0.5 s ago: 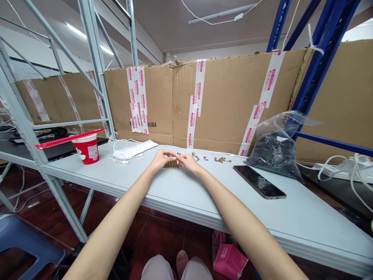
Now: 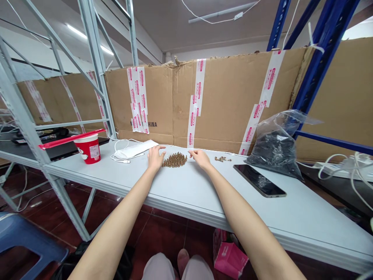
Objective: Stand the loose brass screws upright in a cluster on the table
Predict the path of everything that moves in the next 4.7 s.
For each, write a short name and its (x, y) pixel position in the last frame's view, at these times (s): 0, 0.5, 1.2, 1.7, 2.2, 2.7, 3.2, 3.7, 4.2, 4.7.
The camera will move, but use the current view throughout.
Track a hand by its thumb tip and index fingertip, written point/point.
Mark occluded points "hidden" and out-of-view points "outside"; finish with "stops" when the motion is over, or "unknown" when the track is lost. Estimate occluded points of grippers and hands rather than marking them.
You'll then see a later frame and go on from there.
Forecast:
small brass screw: hidden hidden hidden (198, 149) (179, 151) (177, 152) stops
left hand: (165, 152)/(166, 147) (155, 161)/(156, 160) (156, 157)/(158, 158) (153, 156)/(155, 157) (170, 152)/(171, 153) (174, 153)/(174, 154) stops
right hand: (189, 151)/(191, 159) (204, 158)/(204, 160) (188, 157)/(186, 155) (199, 147)/(198, 146) (178, 151)/(180, 152) (177, 152)/(178, 154) (175, 153)/(177, 156) (175, 154)/(175, 154) stops

